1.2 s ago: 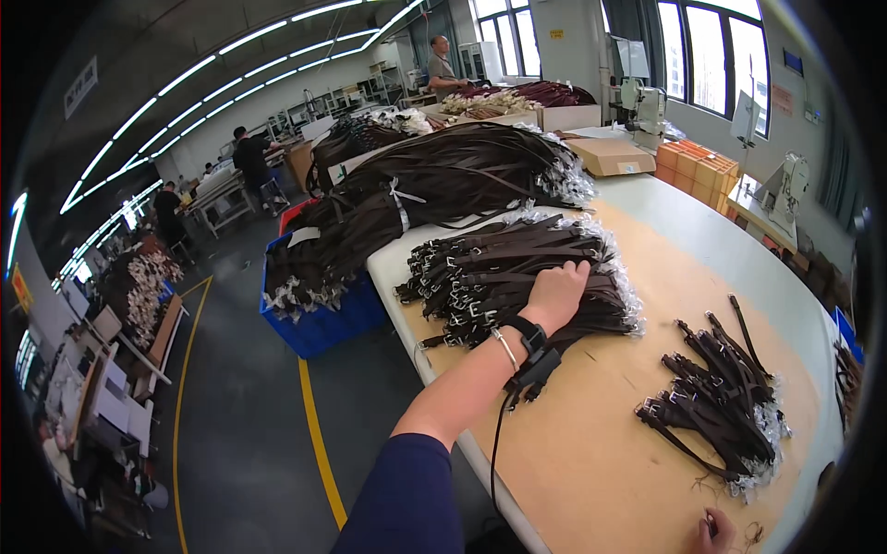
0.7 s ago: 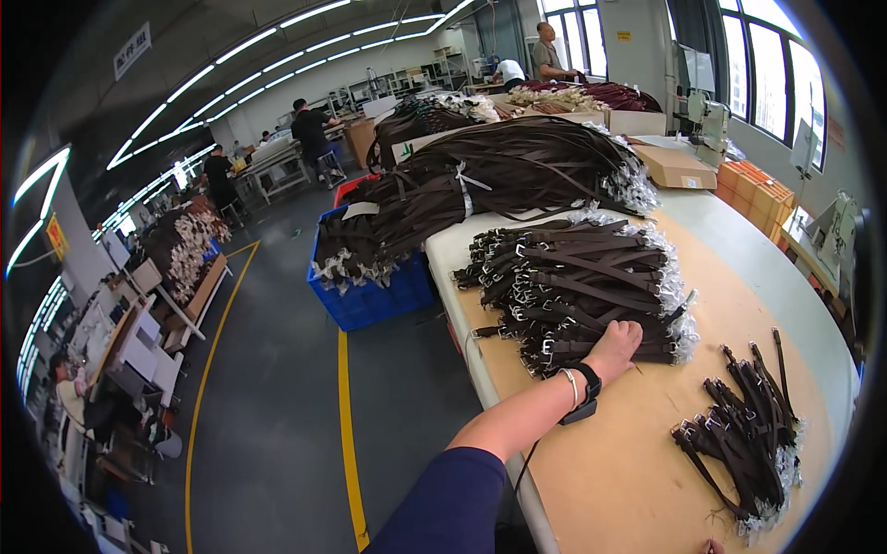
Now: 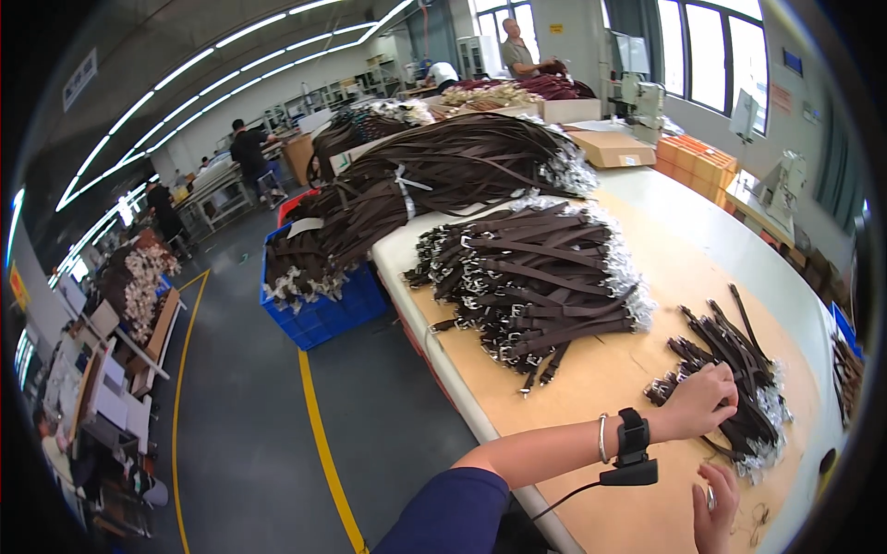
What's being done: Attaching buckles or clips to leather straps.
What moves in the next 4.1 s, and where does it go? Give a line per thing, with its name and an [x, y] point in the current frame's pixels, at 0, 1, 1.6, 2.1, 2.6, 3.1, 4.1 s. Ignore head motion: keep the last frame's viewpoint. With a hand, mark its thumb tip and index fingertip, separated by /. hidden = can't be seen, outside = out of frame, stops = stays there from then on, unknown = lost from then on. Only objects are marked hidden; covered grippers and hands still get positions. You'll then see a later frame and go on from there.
black wrist camera with strap: [632, 454] [696, 449] [698, 466] [681, 477] [686, 449] [686, 460] [686, 460]
black wrist camera with strap: hidden [663, 552] outside outside [656, 535] [719, 508] hidden
left hand: [728, 414]/[725, 408] [717, 419]/[714, 417] [699, 446]/[706, 442] [634, 476]/[670, 452] [636, 479]/[669, 462] [699, 518]/[714, 493] unknown
right hand: [697, 486]/[702, 467] [664, 453]/[692, 442] [663, 470]/[690, 450] [646, 484]/[667, 463] [674, 429]/[698, 417] [723, 445]/[719, 439] unknown

